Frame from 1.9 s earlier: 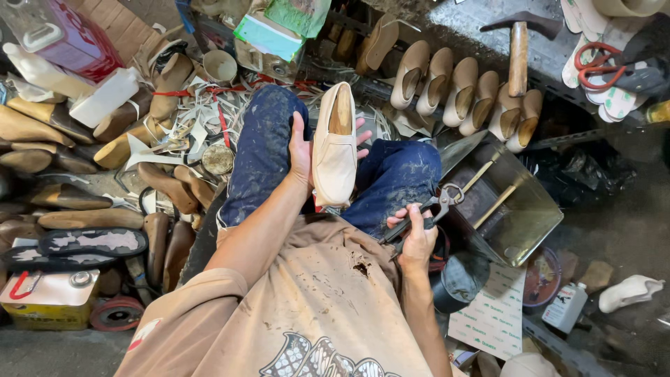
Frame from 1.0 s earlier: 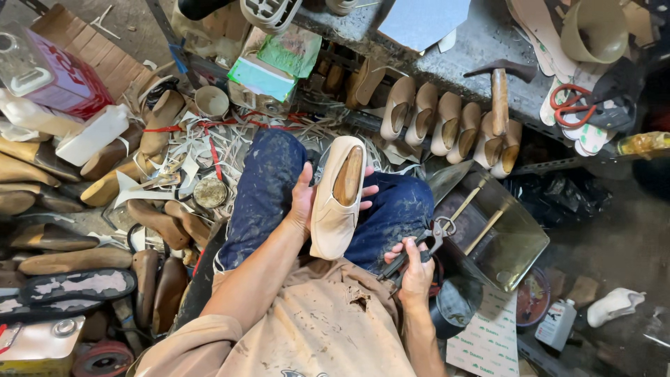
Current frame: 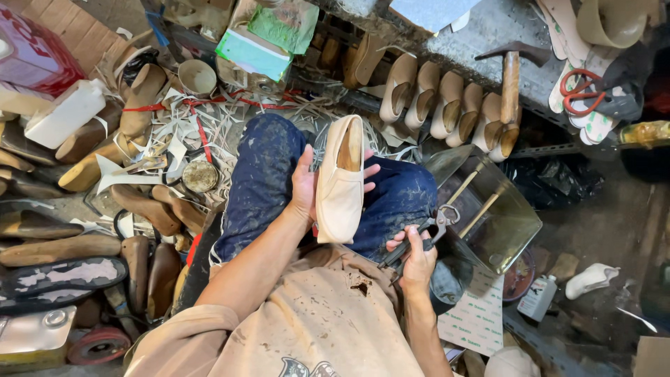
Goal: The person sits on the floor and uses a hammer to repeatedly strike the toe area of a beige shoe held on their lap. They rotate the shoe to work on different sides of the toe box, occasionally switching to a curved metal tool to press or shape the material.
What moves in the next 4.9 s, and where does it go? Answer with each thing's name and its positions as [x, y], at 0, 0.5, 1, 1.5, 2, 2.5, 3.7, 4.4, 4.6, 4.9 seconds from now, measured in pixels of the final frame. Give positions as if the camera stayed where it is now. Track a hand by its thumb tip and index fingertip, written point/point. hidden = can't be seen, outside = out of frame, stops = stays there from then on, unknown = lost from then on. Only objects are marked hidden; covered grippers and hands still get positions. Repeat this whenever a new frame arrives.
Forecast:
beige shoe on wooden last: [340, 180] [337, 175] [357, 165] [328, 199] [333, 192] [333, 180] [343, 173] [331, 177] stops
metal lasting pincers: [430, 231] [430, 229] [430, 234] [390, 295] [376, 277] stops
left hand: [307, 147]/[358, 141] [305, 144]/[351, 142] [313, 178]/[326, 132] [295, 199]/[353, 186] [287, 173]/[345, 178] [286, 165]/[347, 168] [284, 143]/[331, 128] [294, 149]/[346, 152] [295, 148]/[347, 153] [304, 149]/[349, 154]
right hand: [414, 228]/[408, 228] [414, 228]/[408, 227] [414, 238]/[407, 237] [400, 294]/[400, 285] [391, 245]/[388, 253] stops

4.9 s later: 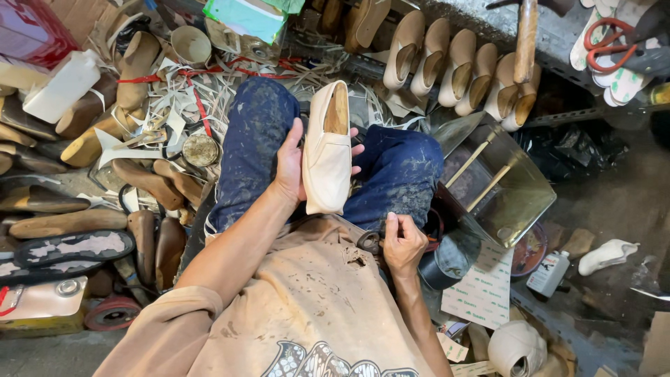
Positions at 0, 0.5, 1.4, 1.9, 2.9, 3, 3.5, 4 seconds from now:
beige shoe on wooden last: [327, 149] [351, 177] [352, 183] [365, 149] [375, 160] [377, 162] [370, 146] [371, 149]
metal lasting pincers: [375, 251] hidden hidden [398, 266] [377, 238] [380, 241] [360, 221] [372, 232]
left hand: [296, 117]/[345, 122] [316, 176]/[324, 174] [366, 142]/[361, 139] [379, 161]/[376, 125] [366, 190]/[373, 160] [365, 201]/[376, 169] [363, 179]/[366, 148] [360, 180]/[372, 155]
right hand: [394, 214]/[390, 224] [377, 151]/[396, 139] [378, 169]/[378, 153] [408, 268]/[391, 262] [390, 275]/[353, 246] [396, 284]/[357, 254] [360, 243]/[359, 219] [381, 257]/[360, 274]

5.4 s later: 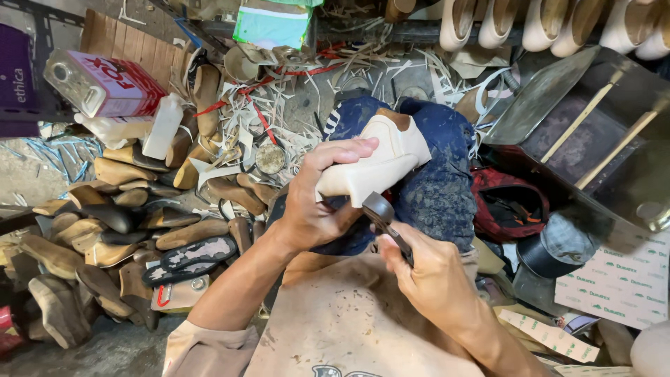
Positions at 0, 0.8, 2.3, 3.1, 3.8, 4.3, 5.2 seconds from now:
beige shoe on wooden last: [375, 157] [374, 155] [383, 157] [376, 159] [379, 164] [372, 167] [395, 186]
metal lasting pincers: [389, 227] [372, 222] [383, 207] [370, 226] [370, 225] [365, 221] [450, 283]
left hand: [369, 199]/[353, 159] [331, 176]/[336, 144] [343, 179]/[346, 146] [342, 176]/[336, 147] [347, 193]/[343, 165] [344, 191]/[336, 160] [363, 175]/[366, 161]
right hand: [386, 244]/[384, 239] [376, 237]/[363, 224] [388, 213]/[385, 203] [379, 244]/[373, 218] [377, 248]/[378, 229] [362, 230]/[361, 244] outside

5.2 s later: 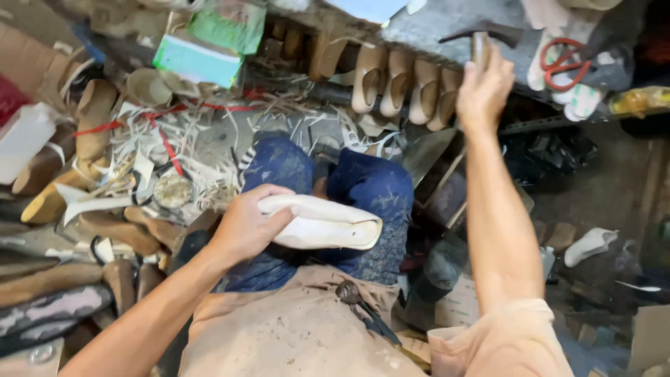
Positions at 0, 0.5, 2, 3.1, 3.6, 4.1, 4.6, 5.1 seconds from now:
beige shoe on wooden last: [319, 222] [318, 220] [291, 189] [308, 210] [314, 213] [312, 216] [306, 217] [307, 222]
metal lasting pincers: [364, 310] [364, 310] hidden [411, 270] [406, 242] [396, 195] [411, 223] [378, 261]
wooden-handled hammer: [481, 58] [367, 249] [483, 43] [493, 87] [493, 87] [493, 87] [493, 87] hidden
left hand: [291, 211]/[293, 197] [303, 231]/[297, 192] [274, 202]/[312, 170] [351, 215]/[338, 196] [371, 197]/[357, 199] [360, 198]/[352, 201] [332, 232]/[346, 202] [344, 241]/[357, 210]
right hand: [472, 65]/[492, 41] [359, 245]/[372, 232] [475, 57]/[503, 30] [399, 283]/[389, 277] [388, 255]/[383, 260] [363, 205]/[380, 199] [399, 235]/[389, 230] [385, 278]/[382, 249]

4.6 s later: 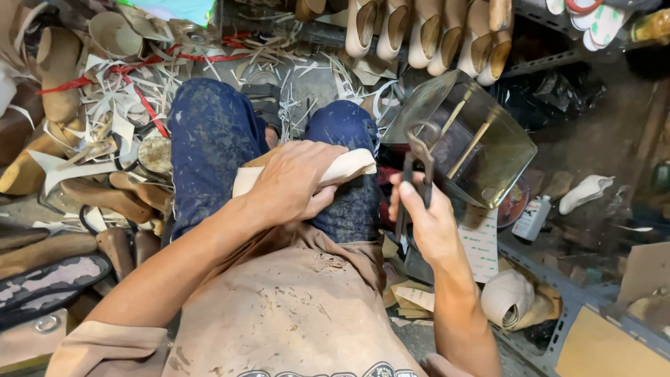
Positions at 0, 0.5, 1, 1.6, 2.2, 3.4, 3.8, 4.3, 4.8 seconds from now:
beige shoe on wooden last: [304, 173] [306, 178] [309, 182] [307, 174] [312, 164] [319, 156] [309, 171] [310, 169] [310, 180]
metal lasting pincers: [417, 173] [383, 214] [390, 222] [385, 203] [383, 193] [372, 181] [377, 198] [383, 199] [372, 178]
left hand: [333, 187]/[346, 154] [345, 196]/[358, 163] [348, 199]/[367, 165] [348, 187]/[365, 154] [341, 175]/[359, 142] [340, 166]/[359, 134] [350, 193]/[359, 150] [364, 158]/[352, 153] [349, 166]/[345, 147]
right hand: [404, 186]/[392, 183] [389, 231]/[385, 202] [392, 244]/[389, 228] [396, 224]/[389, 199] [384, 216]/[379, 218] [370, 189]/[366, 196] [377, 206]/[374, 206] [384, 214]/[378, 219] [379, 198]/[379, 165]

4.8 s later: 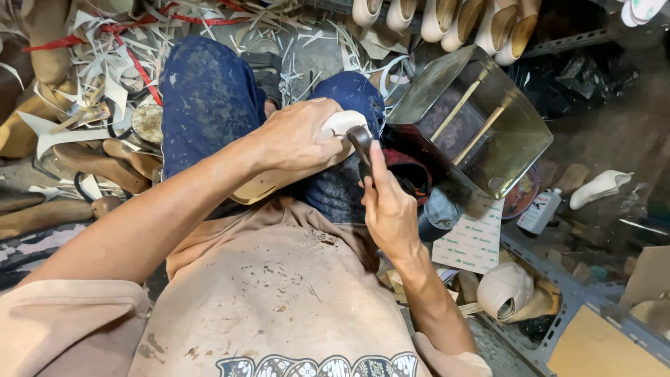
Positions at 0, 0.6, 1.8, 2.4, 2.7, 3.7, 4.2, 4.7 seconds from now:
beige shoe on wooden last: [299, 157] [305, 140] [280, 120] [274, 127] [268, 119] [275, 115] [278, 116] [254, 137]
metal lasting pincers: [365, 159] [401, 195] [389, 181] [391, 177] [391, 175] stops
left hand: [341, 145]/[339, 124] [274, 114]/[295, 82] [222, 75]/[294, 46] [217, 90]/[295, 78] [204, 83]/[284, 65] [212, 80]/[289, 70] [216, 80]/[293, 70] [232, 162]/[284, 119]
right hand: [371, 180]/[373, 145] [397, 199]/[386, 184] [383, 178]/[377, 168] [386, 173]/[381, 163] stops

